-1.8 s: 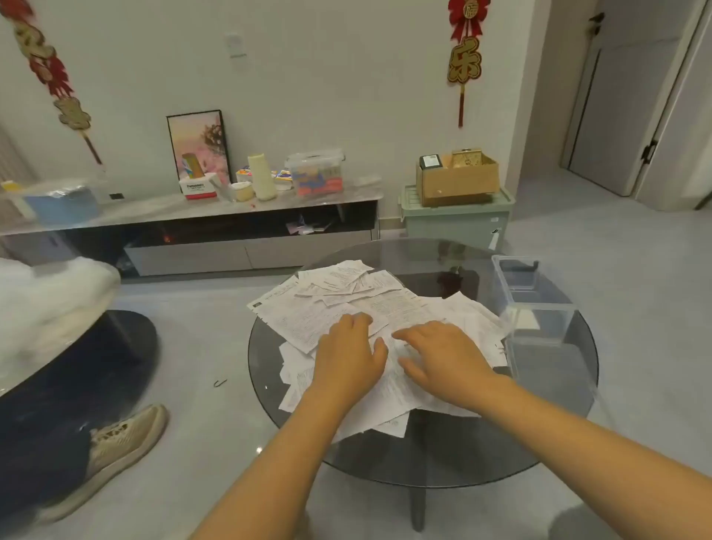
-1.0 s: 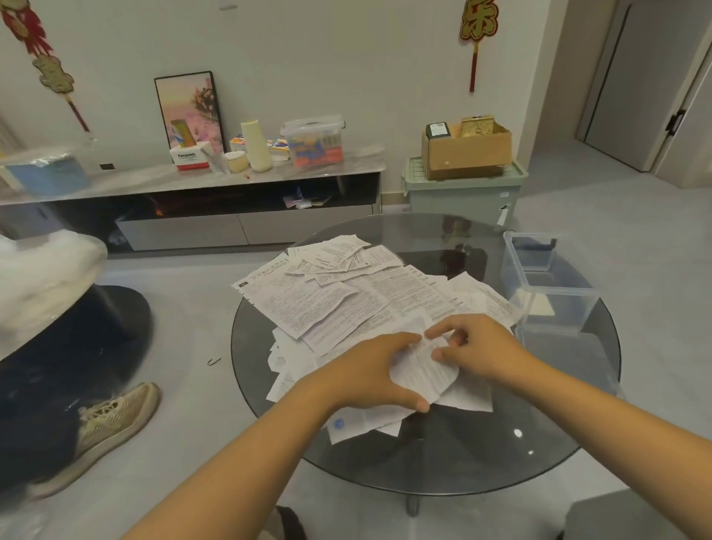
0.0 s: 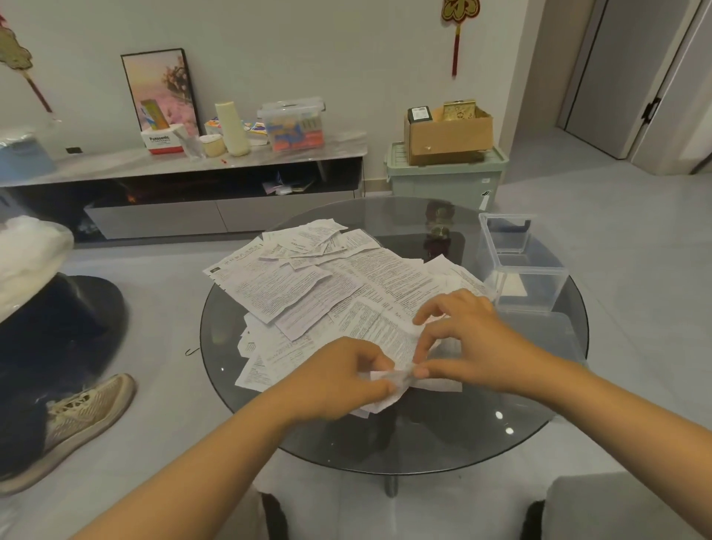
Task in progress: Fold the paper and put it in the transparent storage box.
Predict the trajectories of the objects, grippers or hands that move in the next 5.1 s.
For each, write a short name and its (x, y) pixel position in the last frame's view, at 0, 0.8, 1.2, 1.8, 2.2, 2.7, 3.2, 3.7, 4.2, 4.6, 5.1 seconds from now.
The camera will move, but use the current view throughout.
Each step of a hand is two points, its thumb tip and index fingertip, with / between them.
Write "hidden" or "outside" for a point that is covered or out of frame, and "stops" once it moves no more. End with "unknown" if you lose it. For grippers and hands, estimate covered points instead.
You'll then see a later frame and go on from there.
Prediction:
white printed leaflet: (389, 356) (366, 358) (368, 363) (367, 350) (359, 348) (355, 353) (366, 353) (363, 353) (364, 337) (365, 351) (369, 356)
left hand: (401, 380)/(393, 380) (359, 365)/(337, 318) (376, 397)/(376, 361) (350, 343)/(354, 343) (355, 354)/(347, 320) (357, 370)/(339, 341) (355, 364)/(360, 359) (373, 379)/(366, 365) (365, 348)/(353, 336) (363, 356)/(363, 329) (377, 356)/(376, 340)
right hand: (408, 374)/(410, 362) (382, 352)/(381, 304) (377, 379)/(367, 358) (381, 341)/(377, 335) (368, 348)/(357, 325) (364, 372)/(358, 358) (360, 399)/(368, 390) (377, 344)/(381, 353) (364, 351)/(372, 315) (371, 358)/(369, 330) (364, 360)/(360, 340)

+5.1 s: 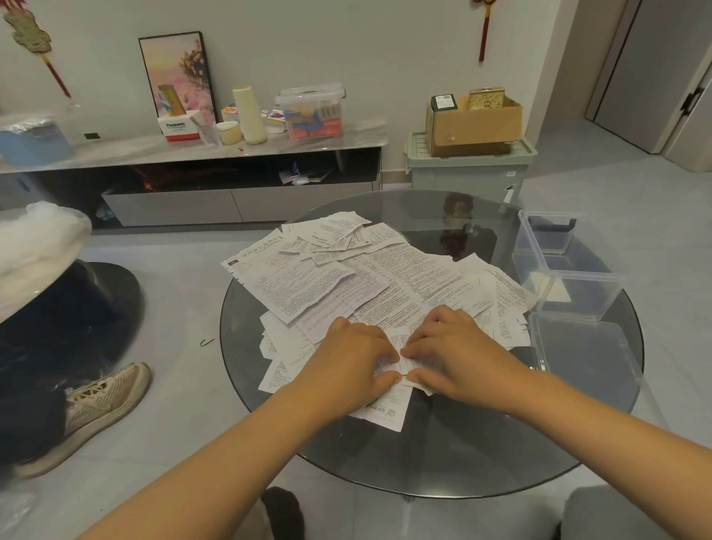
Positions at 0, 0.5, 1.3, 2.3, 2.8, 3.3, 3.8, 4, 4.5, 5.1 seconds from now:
white printed leaflet: (400, 363) (395, 333) (392, 333) (551, 219) (539, 243) (532, 260) (549, 257) stops
white printed leaflet: (421, 284) (421, 284) (421, 284) (421, 284) (421, 284) (421, 284) (421, 284) (421, 284) (412, 283) (415, 309)
left hand: (409, 363)/(406, 345) (393, 334)/(391, 323) (397, 348)/(387, 323) (542, 220)/(541, 196) (533, 228)/(524, 209) (532, 231)/(521, 211) (524, 222)/(517, 204) (517, 232)/(510, 211) (448, 332)/(433, 302) (417, 342)/(414, 339)
right hand: (396, 368)/(389, 345) (393, 334)/(388, 316) (387, 335)/(387, 319) (559, 214)/(566, 206) (557, 245)/(544, 242) (555, 248)/(549, 248) (562, 229)/(542, 238) (539, 229)/(520, 216) (456, 315)/(443, 288) (441, 323)/(445, 328)

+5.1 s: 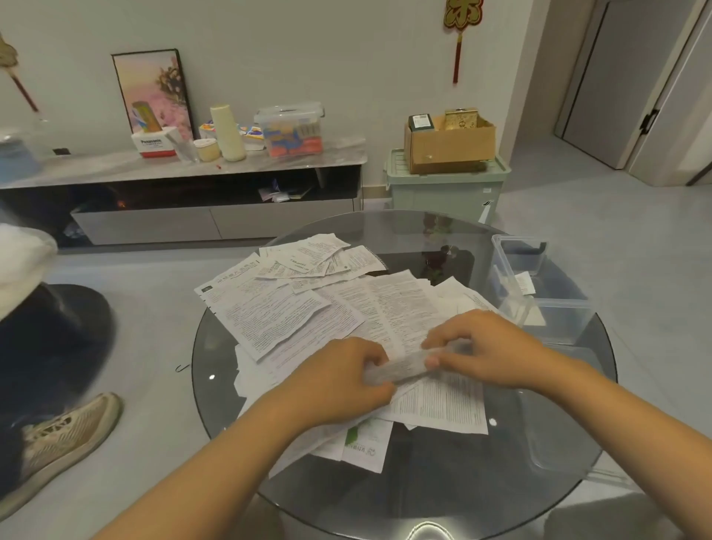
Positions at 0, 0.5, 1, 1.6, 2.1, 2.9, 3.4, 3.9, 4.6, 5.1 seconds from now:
white printed leaflet: (395, 340) (402, 357) (409, 359) (400, 362) (415, 356) (426, 383) (422, 394) (414, 376) (393, 373) (429, 370)
left hand: (397, 378)/(394, 375) (369, 331)/(364, 341) (417, 384)/(404, 355) (387, 391)/(392, 384) (398, 351)/(393, 323) (429, 391)/(423, 358) (427, 427)/(424, 389) (408, 378)/(403, 378) (389, 390)/(378, 338) (412, 356)/(403, 339)
right hand: (421, 356)/(425, 360) (421, 352)/(428, 309) (412, 355)/(406, 316) (424, 357)/(422, 363) (434, 356)/(436, 340) (426, 386)/(422, 348) (428, 418)/(418, 406) (410, 360)/(411, 359) (405, 364)/(386, 327) (434, 343)/(433, 330)

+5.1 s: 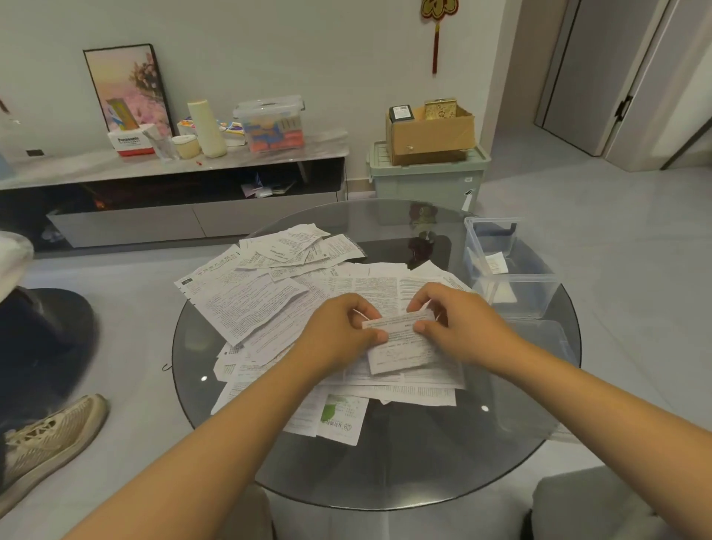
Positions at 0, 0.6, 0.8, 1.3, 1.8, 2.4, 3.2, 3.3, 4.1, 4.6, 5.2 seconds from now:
white printed leaflet: (400, 342) (532, 347) (532, 345) (521, 340) (532, 343) stops
white printed leaflet with blue logo: (376, 296) (376, 296) (376, 296) (376, 296) (383, 318) (401, 336) (363, 346) (357, 343) (360, 361) (363, 368) (364, 356)
left hand: (389, 334)/(379, 317) (504, 346)/(521, 343) (507, 344)/(518, 343) (478, 325)/(492, 321) (423, 386)/(420, 328) (414, 348)/(409, 373) (299, 349)/(319, 336) (292, 346)/(309, 338) (341, 378)/(309, 288) (361, 416)/(359, 354) (343, 362)/(321, 378)
right hand: (410, 319)/(408, 308) (525, 336)/(524, 316) (517, 337)/(511, 316) (483, 327)/(473, 305) (423, 382)/(409, 338) (424, 352)/(420, 332) (409, 346)/(400, 330) (402, 342)/(401, 335) (393, 363)/(383, 288) (384, 413)/(362, 366) (383, 356)/(397, 351)

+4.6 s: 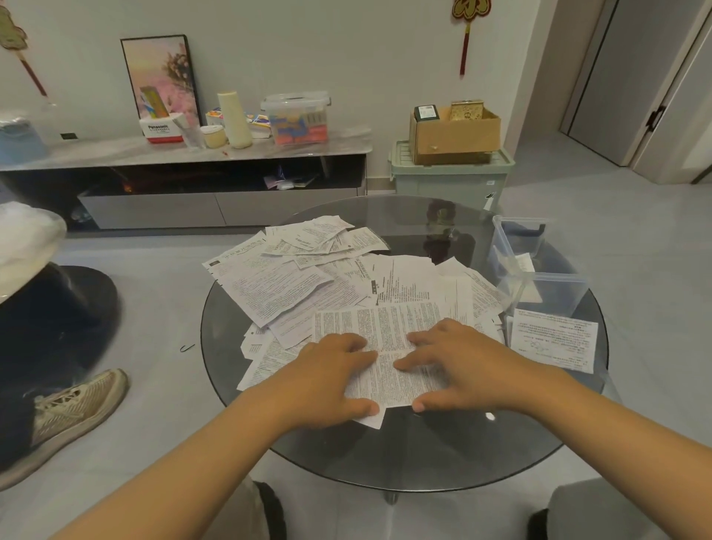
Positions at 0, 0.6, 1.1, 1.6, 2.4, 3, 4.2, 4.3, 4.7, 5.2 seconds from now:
white printed leaflet with blue logo: (387, 354) (389, 342) (389, 323) (393, 328) (406, 331) (412, 334) (418, 340) (419, 340) (418, 336) (418, 330)
left hand: (382, 401)/(381, 343) (367, 348)/(343, 363) (364, 330)/(352, 290) (373, 343)/(381, 317) (396, 349)/(389, 353) (403, 336)/(389, 332) (414, 365)/(412, 345) (415, 365)/(414, 341) (408, 335)/(410, 343) (416, 338)/(404, 312)
right hand: (405, 400)/(384, 354) (407, 344)/(420, 341) (416, 329)/(415, 280) (413, 332)/(400, 304) (388, 347)/(388, 341) (423, 351)/(428, 309) (428, 359)/(428, 353) (431, 359)/(436, 358) (431, 335)/(432, 335) (420, 332)/(428, 304)

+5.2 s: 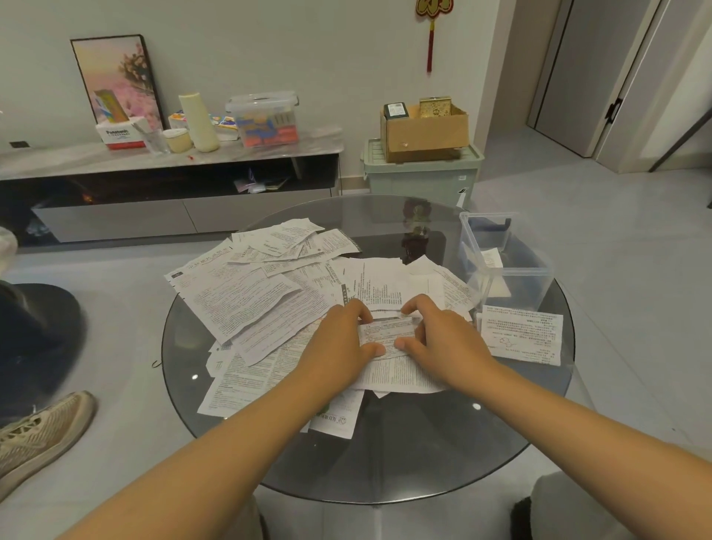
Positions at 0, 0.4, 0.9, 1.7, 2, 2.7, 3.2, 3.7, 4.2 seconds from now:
white printed leaflet with blue logo: (389, 332) (391, 330) (388, 321) (441, 311) (498, 307) (511, 338) stops
left hand: (387, 341)/(374, 316) (385, 346)/(386, 339) (378, 345)/(384, 315) (443, 300)/(438, 295) (498, 303)/(489, 275) (503, 330)/(499, 311) (509, 318)/(506, 295) (499, 323)/(507, 325) (504, 316)/(504, 306)
right hand: (391, 334)/(399, 305) (389, 336)/(380, 312) (394, 340)/(387, 310) (454, 298)/(466, 303) (511, 298)/(531, 300) (521, 332)/(520, 312) (520, 315)/(515, 283) (516, 333)/(508, 319) (524, 327)/(521, 298)

